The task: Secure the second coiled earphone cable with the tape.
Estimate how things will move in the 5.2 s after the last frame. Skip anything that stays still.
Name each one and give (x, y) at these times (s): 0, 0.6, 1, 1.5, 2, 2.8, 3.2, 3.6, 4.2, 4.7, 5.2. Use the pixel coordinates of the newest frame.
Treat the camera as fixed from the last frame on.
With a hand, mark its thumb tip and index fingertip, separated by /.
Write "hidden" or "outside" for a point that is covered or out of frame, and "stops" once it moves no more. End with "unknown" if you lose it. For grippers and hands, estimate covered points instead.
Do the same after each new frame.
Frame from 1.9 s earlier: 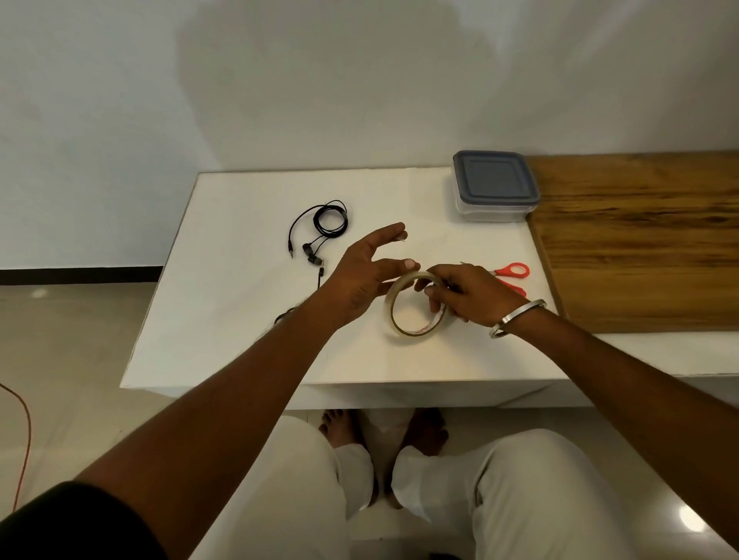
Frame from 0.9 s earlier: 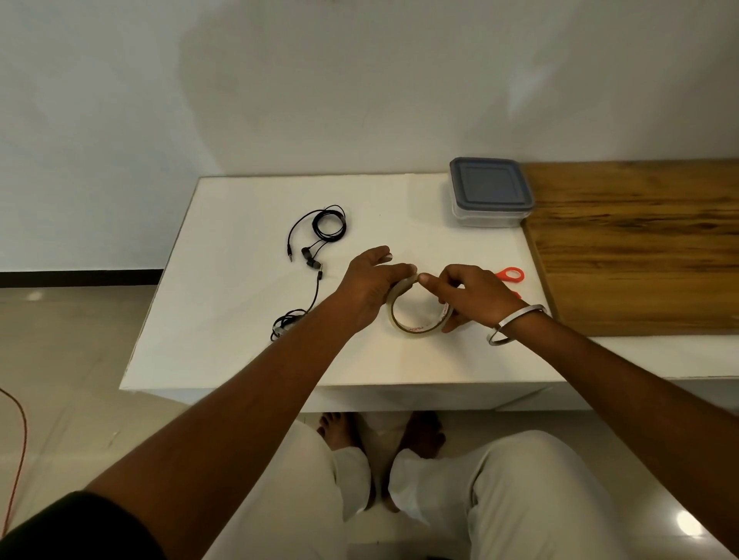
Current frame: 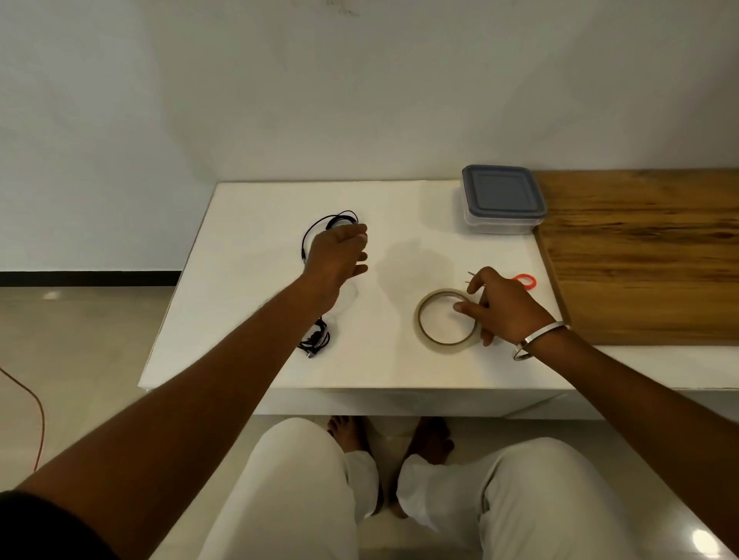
black and silver coiled earphones: (314, 336) (314, 336) (314, 336) (314, 336) (308, 338) (298, 311) (309, 310) (308, 316) (311, 286) (311, 301) (310, 301)
small piece of transparent tape: hidden (346, 261) (332, 267) (325, 275) (329, 271) (335, 264) (330, 268) hidden hidden hidden hidden
left hand: (361, 240)/(365, 230) (324, 279)/(349, 248) (310, 290)/(329, 238) (289, 297)/(308, 270) (312, 324)/(309, 314) (307, 300)/(301, 281) (314, 302)/(296, 282) (312, 298)/(297, 272) (313, 282)/(303, 253) (315, 273)/(323, 261) (309, 282)/(316, 264)
right hand: (455, 305)/(469, 297) (353, 258)/(350, 253) (339, 260)/(337, 265) (332, 266)/(332, 267) (330, 316)/(314, 281) (345, 293)/(341, 254) (317, 305)/(334, 259) (329, 297)/(338, 256) (335, 273)/(358, 242) (335, 280)/(348, 251) (332, 280)/(357, 251)

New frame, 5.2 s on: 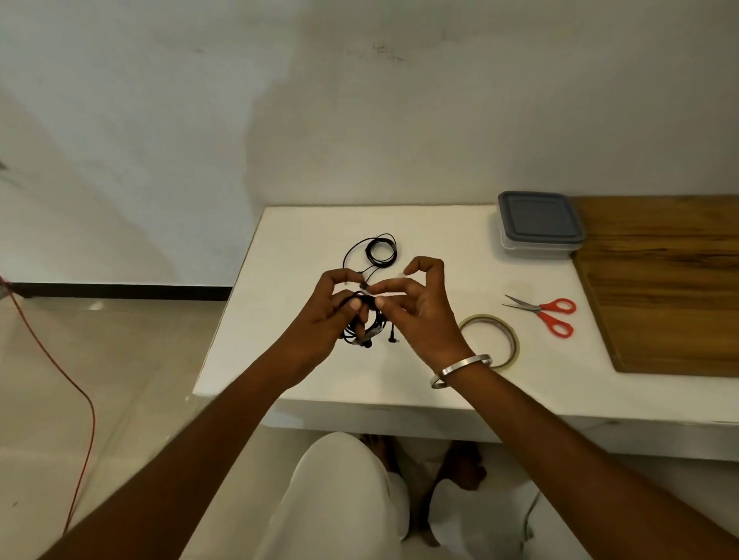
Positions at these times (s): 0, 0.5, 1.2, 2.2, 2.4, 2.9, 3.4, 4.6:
small piece of transparent tape: hidden (373, 299) (382, 305) (376, 321) (374, 326) (375, 330) (375, 337) (370, 349)
left hand: (356, 301)/(363, 284) (353, 296)/(359, 280) (358, 303)/(369, 285) (348, 306)/(370, 293) (363, 307)/(371, 295) (364, 323)/(376, 293) (372, 327)/(375, 298) (370, 339)/(365, 287)
right hand: (378, 299)/(403, 273) (380, 300)/(375, 296) (391, 300)/(390, 294) (385, 335)/(378, 327) (386, 337)/(381, 329) (386, 338)/(385, 336) (385, 349)/(380, 343) (399, 362)/(374, 348)

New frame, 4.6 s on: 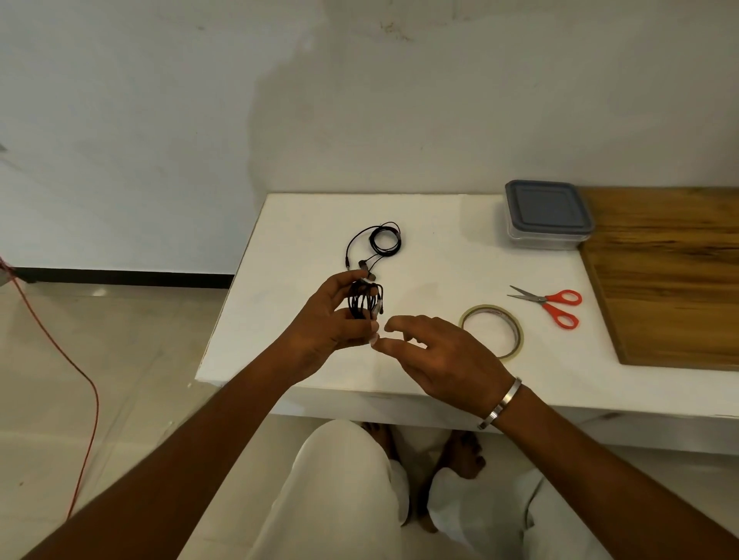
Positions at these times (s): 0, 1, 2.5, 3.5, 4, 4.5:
black and silver coiled earphones: (365, 300) (369, 293) (390, 305) (393, 305) (403, 305) (400, 306)
small piece of transparent tape: (374, 337) (380, 333) (405, 301) hidden hidden hidden
left hand: (375, 328)/(370, 275) (387, 332)/(372, 266) (395, 313)/(387, 277) (411, 317)/(391, 279) (400, 322)/(398, 278) (402, 322)/(393, 279)
right hand: (403, 351)/(378, 337) (387, 326)/(378, 328) (414, 295)/(409, 289) (426, 294)/(425, 291) (423, 295)/(423, 291) (416, 298)/(416, 297)

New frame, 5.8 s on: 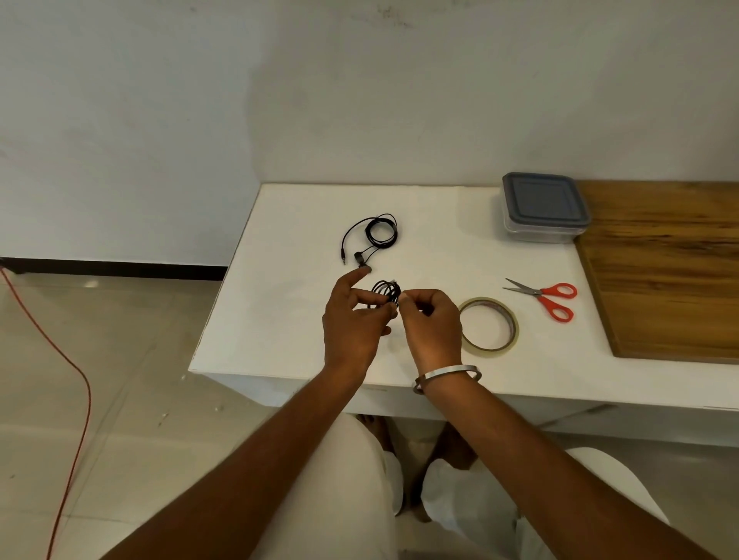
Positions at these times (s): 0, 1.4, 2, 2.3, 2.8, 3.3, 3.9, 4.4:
black and silver coiled earphones: (386, 296) (397, 321) (390, 325) (390, 324) (396, 334) (401, 332) (401, 322) (390, 267)
left hand: (393, 305)/(369, 269) (387, 320)/(378, 280) (376, 317)/(377, 295) (375, 317)/(373, 295) (385, 327)/(385, 291) (389, 327)/(388, 290) (388, 308)/(377, 286) (366, 272)/(371, 282)
right hand: (406, 295)/(404, 293) (397, 300)/(391, 302) (397, 322)/(392, 308) (397, 316)/(397, 314) (392, 316)/(390, 313) (394, 319)/(392, 313) (397, 309)/(388, 321) (380, 270)/(389, 280)

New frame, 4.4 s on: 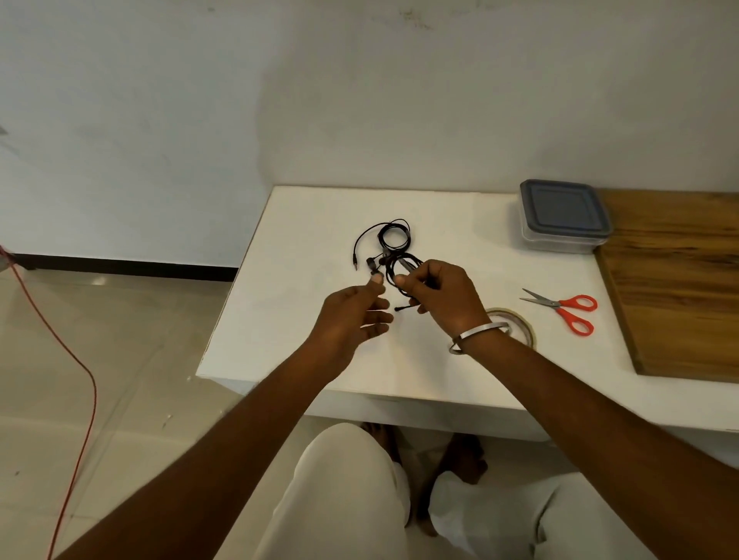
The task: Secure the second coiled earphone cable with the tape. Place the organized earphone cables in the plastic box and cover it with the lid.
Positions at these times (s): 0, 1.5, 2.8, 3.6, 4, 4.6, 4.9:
black and silver coiled earphones: (404, 275) (343, 318) (335, 317) stops
clear plastic box: (562, 237) (562, 237) (557, 237) (442, 271) (416, 290) (424, 285) (426, 286)
gray plastic lid: (566, 209) (566, 209) (562, 209) (445, 242) (418, 261) (424, 261) (425, 261)
left hand: (379, 279)/(384, 290) (334, 303)/(334, 292) (541, 202)/(513, 220) (416, 256)/(409, 259) (384, 272)/(385, 276) (375, 293)/(381, 279) (376, 295)/(380, 281)
right hand: (394, 278)/(403, 288) (397, 292)/(372, 273) (595, 218)/(610, 216) (469, 259)/(482, 241) (424, 282)/(434, 258) (406, 321)/(403, 294) (400, 308)/(402, 293)

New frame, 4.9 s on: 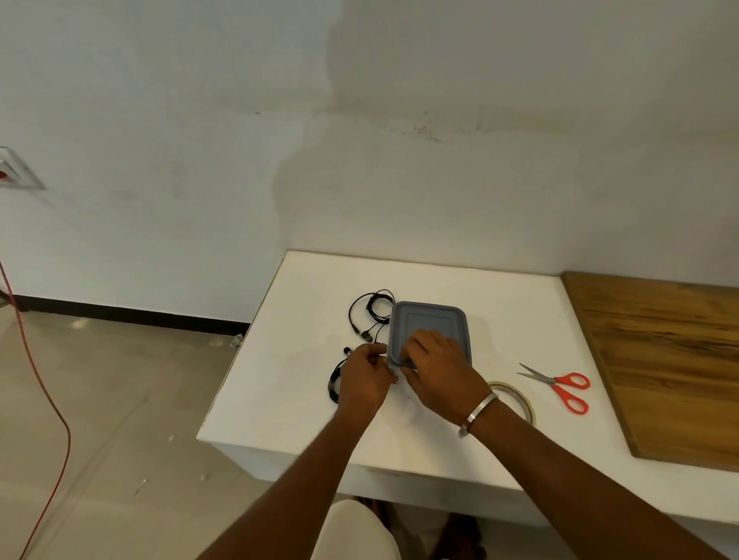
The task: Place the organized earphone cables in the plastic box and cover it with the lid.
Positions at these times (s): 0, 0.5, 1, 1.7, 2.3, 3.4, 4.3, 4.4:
black and silver coiled earphones: (338, 381) (338, 381) (338, 381) (338, 381) (360, 386) (345, 369) (350, 315) (356, 305)
black coiled earphones: (378, 309) (378, 309) (378, 309) (378, 309) (378, 309) (371, 305) (444, 265) (452, 281)
gray plastic lid: (430, 334) (432, 335) (497, 294) (514, 317) (508, 320) stops
left hand: (382, 363)/(385, 349) (384, 363)/(385, 355) (384, 366)/(387, 358) (389, 362)/(391, 353) (350, 347)/(357, 340) (326, 350)/(334, 345) (341, 296)/(350, 292) (347, 288)/(356, 283)
right hand: (404, 377)/(408, 363) (398, 366)/(404, 354) (535, 272)/(538, 278) (548, 331)/(537, 346) (507, 305)/(509, 303) (383, 290)/(382, 286) (462, 256)/(456, 256) (467, 271)/(462, 270)

